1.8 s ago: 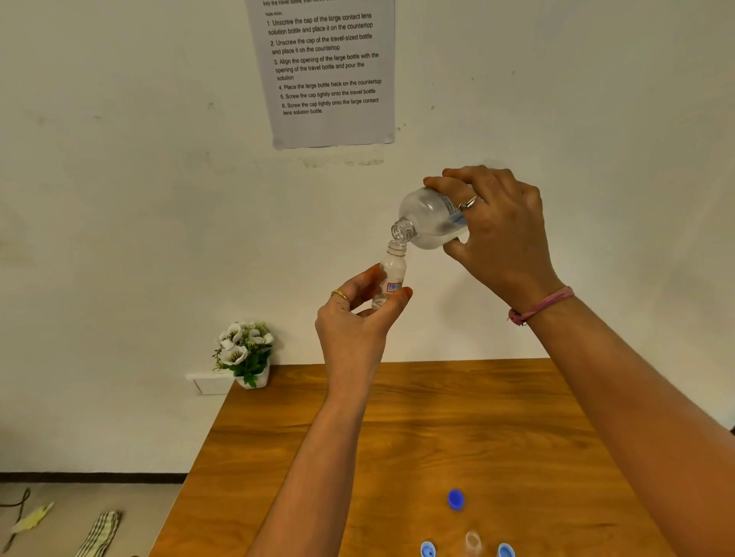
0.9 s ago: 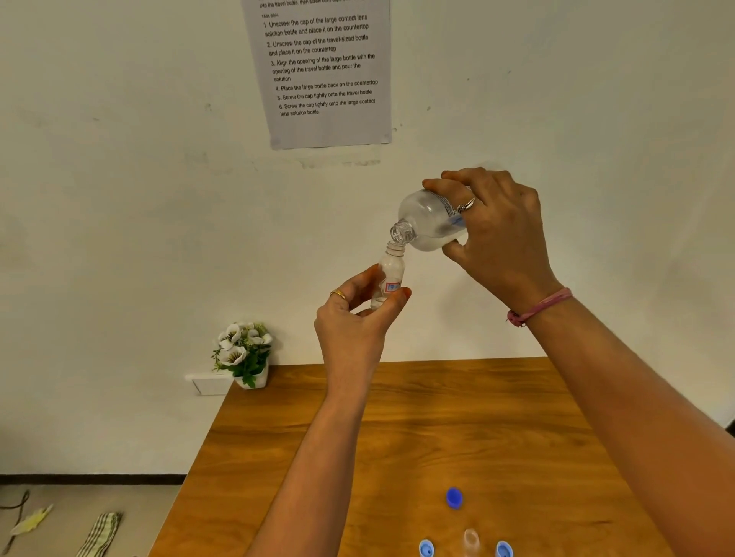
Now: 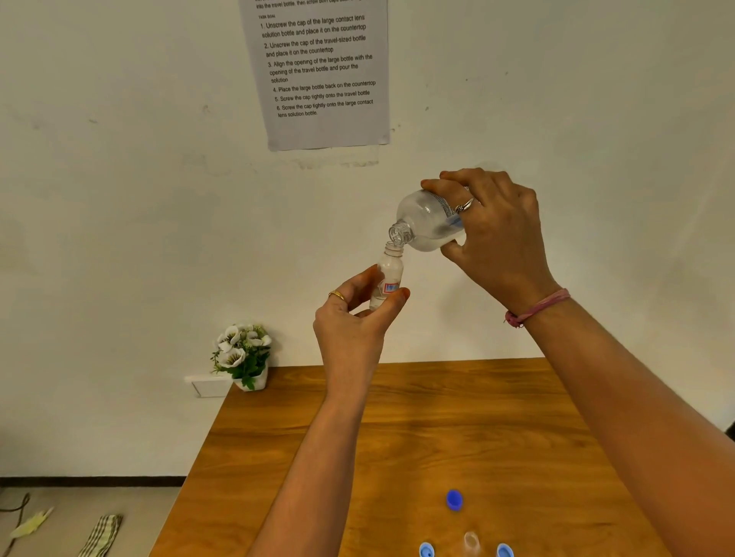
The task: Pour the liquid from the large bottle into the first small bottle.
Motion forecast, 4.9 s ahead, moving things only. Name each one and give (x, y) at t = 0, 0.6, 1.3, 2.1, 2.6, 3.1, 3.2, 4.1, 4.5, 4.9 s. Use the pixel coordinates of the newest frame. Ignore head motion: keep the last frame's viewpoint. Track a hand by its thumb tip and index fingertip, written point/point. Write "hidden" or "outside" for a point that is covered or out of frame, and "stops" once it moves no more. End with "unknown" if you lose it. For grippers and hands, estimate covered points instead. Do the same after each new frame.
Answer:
large clear solution bottle: (443, 216) (445, 214) (449, 212) (453, 212) (455, 210) stops
small clear bottle with sticker: (388, 277) (390, 275) (394, 274) (398, 274) (401, 272) stops
left hand: (403, 290)/(377, 265) (405, 286)/(381, 262) (410, 283)/(385, 259) (414, 284)/(389, 259) (417, 282)/(391, 258) (420, 283)/(394, 257) stops
right hand: (441, 232)/(435, 181) (448, 232)/(437, 181) (448, 230)/(440, 178) (452, 227)/(444, 177) (453, 227)/(446, 176) (456, 228)/(448, 175) stops

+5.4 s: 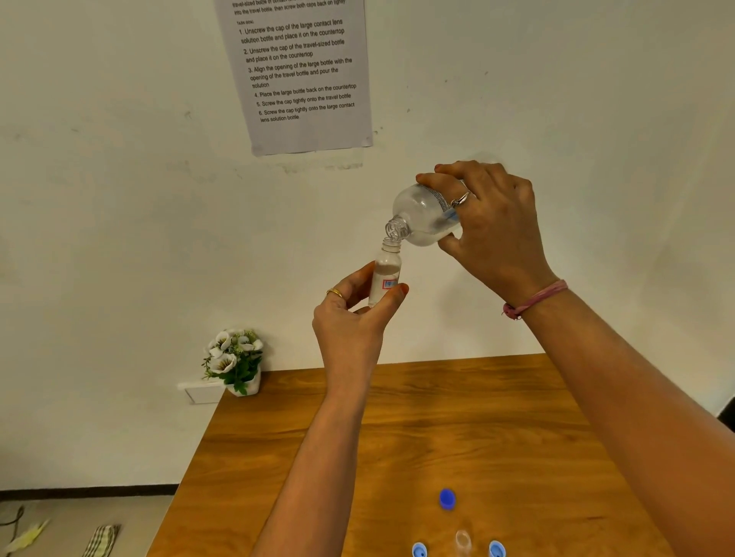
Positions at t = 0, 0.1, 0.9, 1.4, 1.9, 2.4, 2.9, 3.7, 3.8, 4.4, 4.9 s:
large clear solution bottle: (440, 208) (439, 208) (438, 207) (436, 208) (433, 208) (430, 209) (425, 210) stops
small clear bottle with sticker: (386, 273) (387, 273) (385, 273) (383, 274) (380, 275) (375, 277) (371, 277) stops
left hand: (402, 284)/(376, 261) (403, 284)/(377, 259) (402, 283)/(373, 260) (399, 284)/(372, 261) (396, 285)/(368, 262) (391, 286)/(364, 263) (387, 287)/(359, 262) stops
right hand: (436, 226)/(430, 176) (438, 225)/(430, 175) (436, 225)/(428, 174) (434, 225)/(427, 174) (432, 226)/(423, 174) (428, 228)/(420, 174) (424, 229)/(414, 175) stops

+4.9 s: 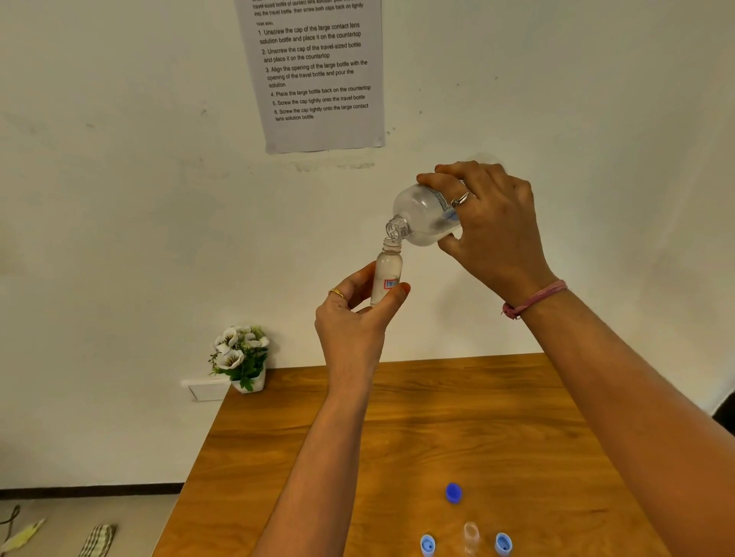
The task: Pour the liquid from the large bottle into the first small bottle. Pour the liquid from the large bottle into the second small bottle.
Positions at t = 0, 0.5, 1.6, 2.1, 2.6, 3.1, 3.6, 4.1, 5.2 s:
large clear solution bottle: (440, 208) (443, 207) (452, 226) (467, 289) (472, 365) (471, 383) (470, 393) (487, 395) (503, 390)
small clear bottle with sticker: (388, 273) (390, 274) (397, 282) (399, 345) (391, 468) (390, 528) (391, 543) stops
small clear bottle: (471, 537) (471, 537) (471, 537) (471, 537) (471, 537) (471, 537) (471, 537) (471, 537) (473, 497)
left hand: (405, 282)/(379, 258) (408, 282)/(380, 260) (415, 293)/(387, 271) (416, 356)/(390, 334) (406, 480)/(383, 457) (402, 544)/(382, 520) outside/(380, 528) (481, 549)/(447, 486) (484, 505)/(465, 481)
right hand: (437, 227)/(430, 175) (440, 226)/(433, 173) (443, 250)/(445, 193) (452, 312)/(471, 261) (457, 383)/(476, 337) (454, 399)/(477, 359) (451, 408)/(476, 371) (471, 410)/(496, 372) (486, 403)/(511, 364)

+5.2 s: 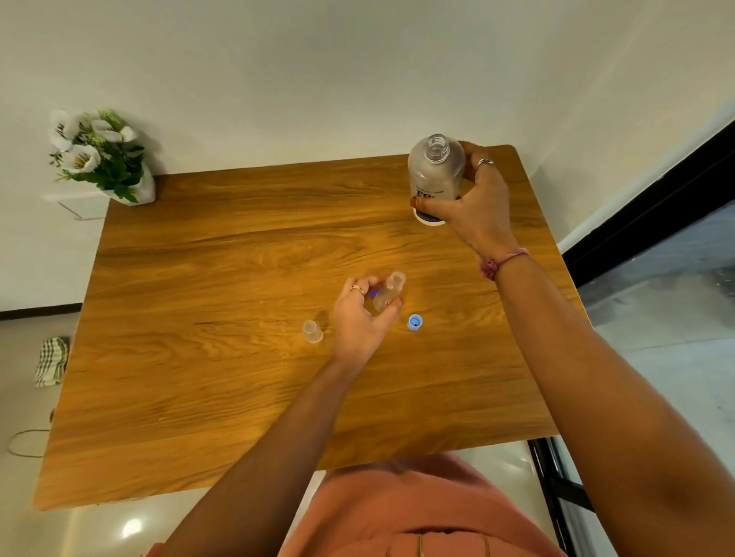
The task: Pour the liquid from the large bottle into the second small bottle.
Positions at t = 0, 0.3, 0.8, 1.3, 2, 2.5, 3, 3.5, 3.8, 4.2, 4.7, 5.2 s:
large clear solution bottle: (435, 180) (428, 144) (419, 4) outside outside outside outside outside outside outside outside outside
small clear bottle: (389, 292) (376, 223) (326, 65) outside outside outside outside outside outside outside outside outside
left hand: (400, 297)/(383, 278) (389, 230)/(370, 207) (347, 81)/(310, 41) outside outside outside outside outside outside outside outside outside
right hand: (412, 196)/(450, 148) (402, 176)/(439, 112) (390, 56)/outside outside outside outside outside outside outside outside outside outside

